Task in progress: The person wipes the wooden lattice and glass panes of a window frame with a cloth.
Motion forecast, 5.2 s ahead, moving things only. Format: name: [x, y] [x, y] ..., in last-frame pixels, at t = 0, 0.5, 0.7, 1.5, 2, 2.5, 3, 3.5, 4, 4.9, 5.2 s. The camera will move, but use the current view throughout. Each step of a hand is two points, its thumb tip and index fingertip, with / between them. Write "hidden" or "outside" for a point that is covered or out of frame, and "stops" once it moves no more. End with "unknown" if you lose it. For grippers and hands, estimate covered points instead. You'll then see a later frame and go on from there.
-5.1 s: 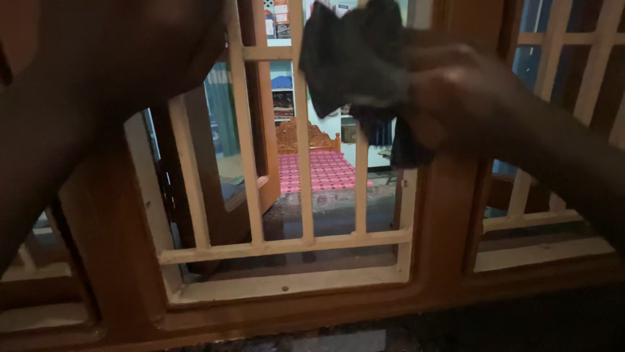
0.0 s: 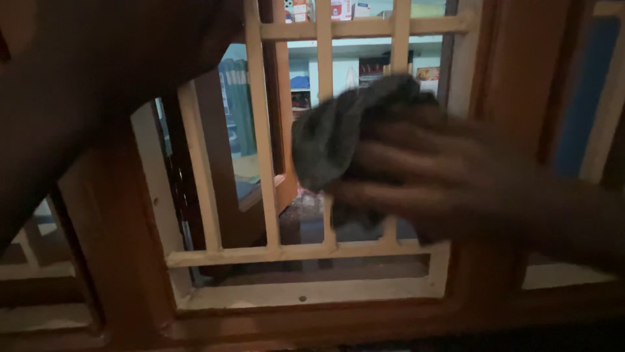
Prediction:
dark checked cloth: [352, 137] [379, 105] [369, 155] [369, 135] [373, 112] [392, 74] [426, 98] [402, 172] [382, 114] [368, 231] [368, 105]
left hand: [227, 6]/[197, 5] outside outside [226, 4]/outside [232, 2]/outside unknown
right hand: [387, 196]/[330, 169] [401, 154]/[358, 90] [381, 199]/[329, 169] [389, 223]/[330, 168] [395, 117]/[352, 57] [410, 86]/[394, 47] [451, 77]/[422, 44] [464, 68]/[432, 33] [462, 66]/[426, 26] [458, 62]/[429, 23] [459, 69]/[427, 35]

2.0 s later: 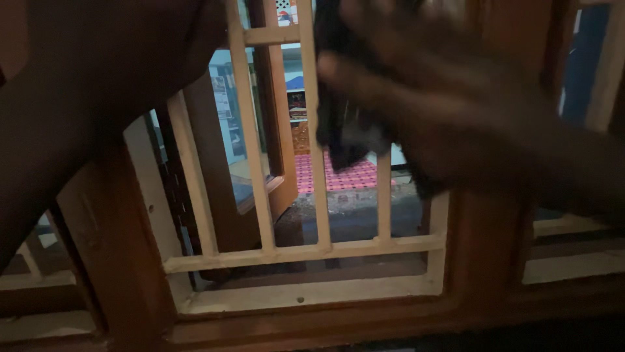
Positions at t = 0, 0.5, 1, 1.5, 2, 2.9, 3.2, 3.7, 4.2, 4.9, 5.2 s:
dark checked cloth: [359, 112] [378, 74] [410, 98] [391, 172] [368, 115] [358, 231] [354, 106] [376, 230] [304, 79] [319, 188] [315, 153]
right hand: [384, 117]/[335, 59] [396, 86]/[379, 47] [440, 74]/[410, 42] [450, 65]/[419, 31] [447, 63]/[412, 24] [444, 59]/[415, 21] [446, 66]/[414, 32] [444, 66]/[441, 61] [450, 64]/[465, 71] [445, 56]/[422, 24] [442, 62]/[418, 32]

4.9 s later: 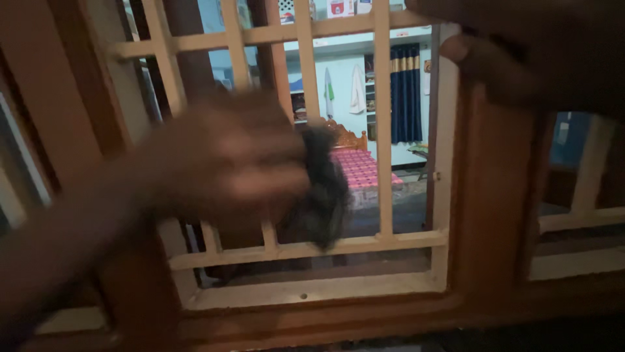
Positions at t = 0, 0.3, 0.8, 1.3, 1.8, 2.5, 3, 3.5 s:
dark checked cloth: [320, 186] [317, 152] [328, 222] [323, 205] [285, 96] [294, 130] [278, 132] [302, 204]
left hand: [299, 190]/[290, 169] [292, 172]/[283, 152] [304, 211]/[302, 199] [300, 198]/[304, 181] [264, 115]/[265, 93] [272, 168]/[261, 132] [249, 171]/[268, 124] [276, 213]/[280, 173]
right hand: [447, 52]/[423, 22] [444, 59]/[419, 29] [450, 62]/[429, 38] [453, 60]/[467, 73] [455, 52]/[465, 65] [455, 63]/[469, 71] [458, 58]/[464, 68] [457, 67]/[466, 71]

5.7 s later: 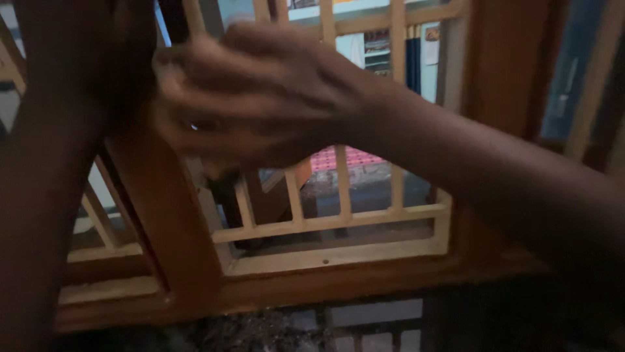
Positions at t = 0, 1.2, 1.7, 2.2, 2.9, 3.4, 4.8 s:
dark checked cloth: [217, 176] outside outside outside [515, 7] [552, 19] [516, 62]
right hand: [210, 142]/[198, 102] [497, 61]/outside [506, 60]/outside [506, 59]/outside [508, 74]/outside [579, 75]/outside [496, 85]/outside

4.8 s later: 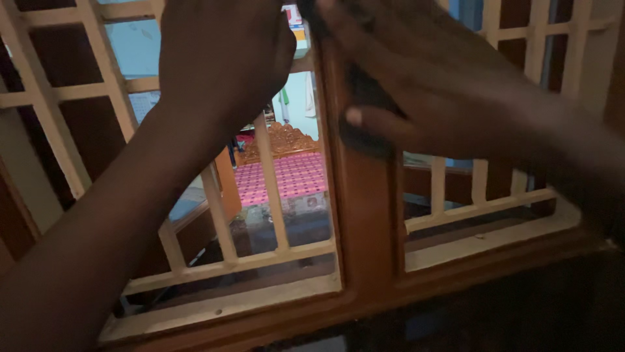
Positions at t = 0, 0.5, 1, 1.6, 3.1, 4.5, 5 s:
dark checked cloth: [366, 103] [384, 93] [385, 111] [341, 121] [352, 99] [371, 91] [390, 96]
left hand: [274, 21]/[273, 11] [281, 27]/[267, 45] [275, 23]/[265, 45] [279, 23]/[272, 30] [276, 33]/[269, 45] [261, 42]/outside [323, 116]/[349, 57]
right hand: [356, 122]/[336, 15] [401, 131]/[358, 15] [406, 130]/[337, 29] [348, 170]/[314, 16] [354, 140]/[328, 45] [398, 122]/[365, 33] [388, 113]/[352, 45]

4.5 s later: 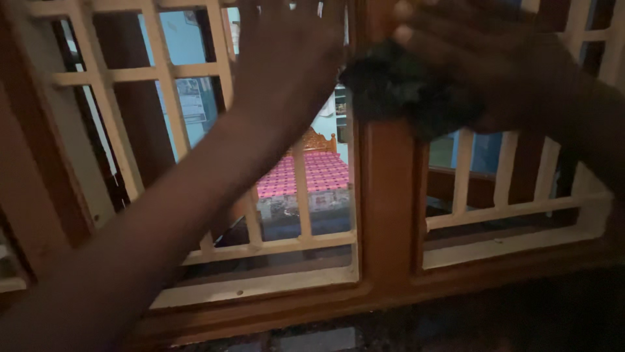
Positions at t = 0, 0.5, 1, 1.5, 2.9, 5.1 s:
dark checked cloth: [405, 90] [424, 96] [381, 171] [406, 140] [357, 146] [395, 109]
left hand: [303, 39]/outside [358, 112]/[388, 57] [493, 266]/[427, 249] [509, 252]/[493, 228] [443, 271]/[444, 254] [436, 163]/[442, 158]
right hand: [429, 122]/[405, 33] [420, 112]/[392, 45] [357, 179]/[334, 161] [345, 199]/[312, 153] [373, 158]/[343, 132] [469, 48]/outside

